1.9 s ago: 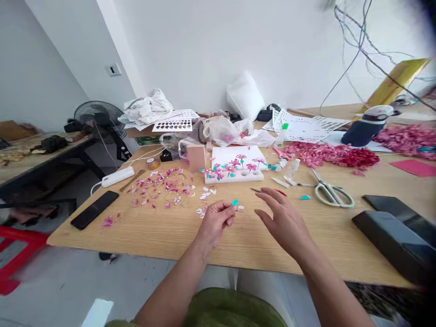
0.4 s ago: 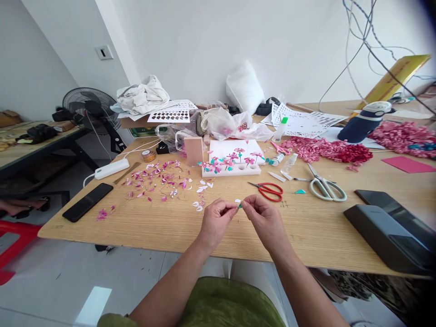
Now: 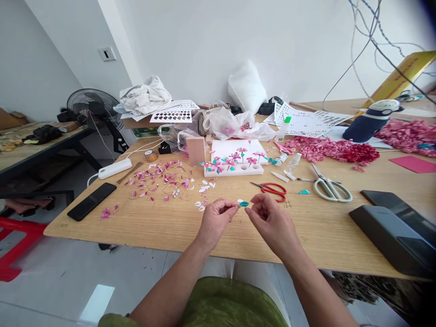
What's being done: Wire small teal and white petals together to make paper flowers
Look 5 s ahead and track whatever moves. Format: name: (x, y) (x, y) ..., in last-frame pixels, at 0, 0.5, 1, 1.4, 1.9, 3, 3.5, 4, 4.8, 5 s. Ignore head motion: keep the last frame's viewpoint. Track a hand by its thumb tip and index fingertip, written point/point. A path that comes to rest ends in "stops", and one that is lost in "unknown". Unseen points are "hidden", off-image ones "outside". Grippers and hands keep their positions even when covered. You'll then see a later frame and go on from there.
teal petal on thin wire: (243, 204) (246, 205) (245, 205) (241, 204) (248, 210) (242, 207) (241, 208) (239, 204) (243, 207) (234, 198)
left hand: (240, 207)/(241, 209) (243, 206)/(242, 211) (243, 208)/(242, 212) (239, 206)/(238, 209) (241, 213)/(244, 215) (236, 209)/(238, 212) (236, 210)/(239, 213) (233, 207)/(236, 210) (236, 211)/(239, 213) (227, 202)/(232, 204)
right hand: (247, 209)/(252, 206) (252, 208)/(256, 218) (251, 208)/(255, 217) (248, 214)/(247, 220) (244, 207)/(244, 215) (247, 221)/(247, 231) (246, 222)/(247, 232) (240, 221)/(240, 231) (243, 205)/(245, 214) (237, 216)/(237, 224)

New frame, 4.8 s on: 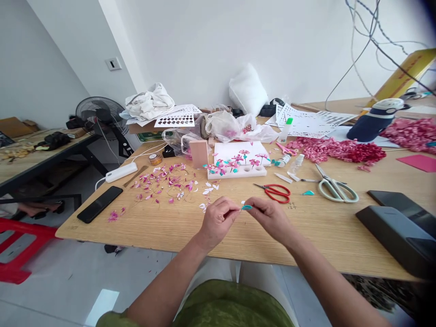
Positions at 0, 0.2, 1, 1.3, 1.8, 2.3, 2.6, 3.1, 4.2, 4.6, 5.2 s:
teal petal on thin wire: (247, 207) (238, 199) (241, 197) (241, 199) (240, 199) (235, 195) (231, 191) (228, 189) (229, 190) (221, 189) (220, 186)
left hand: (240, 211)/(242, 213) (231, 203)/(235, 204) (237, 202)/(242, 201) (239, 204)/(242, 205) (240, 203)/(240, 206) (235, 198)/(234, 204) (232, 196)/(230, 199) (230, 195)/(227, 197) (230, 196)/(228, 199) (224, 193)/(221, 195) (223, 192)/(220, 195)
right hand: (246, 206)/(249, 215) (240, 216)/(241, 225) (240, 202)/(240, 203) (242, 201)/(244, 207) (242, 202)/(242, 206) (240, 204)/(244, 211) (233, 209)/(233, 209) (230, 209)/(225, 206) (243, 203)/(242, 203) (235, 210)/(236, 215) (230, 216)/(229, 224)

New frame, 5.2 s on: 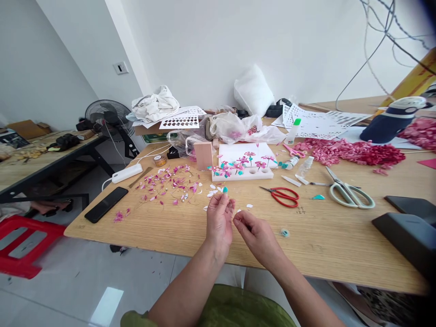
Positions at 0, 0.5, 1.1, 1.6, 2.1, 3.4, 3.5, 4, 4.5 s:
teal petal on thin wire: (225, 190) (228, 192) (225, 192) (234, 196) (248, 205) (241, 195) (241, 194) (220, 187) (210, 181)
left hand: (228, 195)/(226, 199) (232, 198)/(228, 199) (228, 198)/(227, 201) (234, 200)/(236, 205) (245, 207)/(244, 212) (242, 196)/(240, 203) (241, 195)/(239, 202) (220, 190)/(218, 196) (210, 183)/(208, 188)
right hand: (236, 221)/(235, 229) (251, 209)/(251, 213) (237, 223)/(237, 231) (248, 215)/(247, 220) (266, 197)/(266, 203) (267, 204)/(268, 212) (266, 204)/(268, 212) (282, 213)/(281, 217) (296, 214)/(294, 214)

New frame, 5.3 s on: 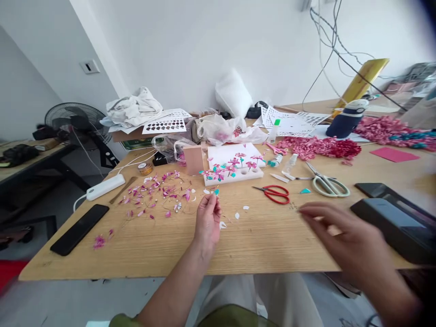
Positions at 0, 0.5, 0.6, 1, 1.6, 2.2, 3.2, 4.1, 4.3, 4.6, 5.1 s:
teal petal on thin wire: (217, 192) (266, 197) (268, 197) (264, 200) (254, 197) (260, 201) (269, 214) (275, 225) (275, 226) (275, 225) (281, 231)
left hand: (217, 196)/(214, 198) (269, 203)/(268, 204) (269, 201)/(267, 203) (264, 204)/(262, 207) (254, 201)/(251, 203) (264, 206)/(264, 210) (277, 221)/(270, 214) (279, 223)/(274, 230) (279, 227)/(275, 232) (279, 226)/(275, 231) (283, 230)/(276, 236)
right hand: (304, 218)/(300, 215) (275, 215)/(263, 209) (280, 211)/(273, 205) (274, 208)/(270, 212) (289, 211)/(277, 208) (263, 217)/(257, 213) (277, 226)/(277, 232) (278, 226)/(278, 234) (280, 223)/(279, 233) (280, 221)/(280, 230) (283, 215)/(276, 216)

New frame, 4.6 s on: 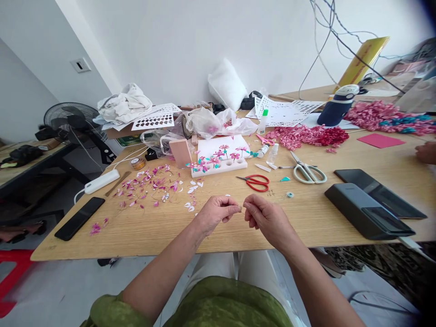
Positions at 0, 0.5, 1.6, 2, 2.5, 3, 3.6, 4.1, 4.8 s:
teal petal on thin wire: (240, 208) (243, 212) (241, 201) (241, 202) (239, 202) (239, 207) (245, 212) (249, 217) (244, 205)
left hand: (242, 208)/(240, 213) (245, 212)/(239, 217) (244, 197)/(238, 206) (243, 199)/(239, 208) (241, 199)/(238, 206) (239, 202)/(239, 208) (247, 210)/(245, 216) (250, 214)/(248, 220) (243, 199)/(246, 206)
right hand: (246, 204)/(246, 212) (249, 199)/(245, 201) (260, 214)/(253, 214) (255, 208)/(247, 209) (255, 212)/(252, 217) (256, 220)/(250, 225) (259, 212)/(249, 202) (247, 197)/(247, 203) (251, 214)/(250, 220)

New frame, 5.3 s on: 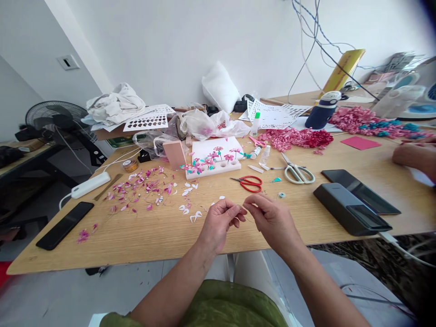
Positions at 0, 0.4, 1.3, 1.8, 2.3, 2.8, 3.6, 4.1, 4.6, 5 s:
teal petal on thin wire: (241, 208) (236, 206) (243, 209) (245, 211) (250, 214) (248, 214) (244, 213) (240, 209) (245, 211) (248, 210)
left hand: (242, 206)/(243, 213) (237, 203)/(236, 212) (243, 204)/(243, 214) (240, 203)/(238, 203) (251, 209)/(250, 215) (250, 209)/(246, 216) (246, 211)/(246, 218) (241, 204)/(239, 214) (247, 209)/(243, 216) (246, 211)/(251, 219)
right hand: (249, 204)/(246, 212) (251, 221)/(241, 215) (252, 216)/(248, 220) (260, 208)/(257, 212) (262, 209)/(258, 212) (261, 209)/(258, 213) (256, 204)/(256, 212) (250, 215)/(245, 215) (259, 216)/(252, 221) (257, 206)/(259, 214)

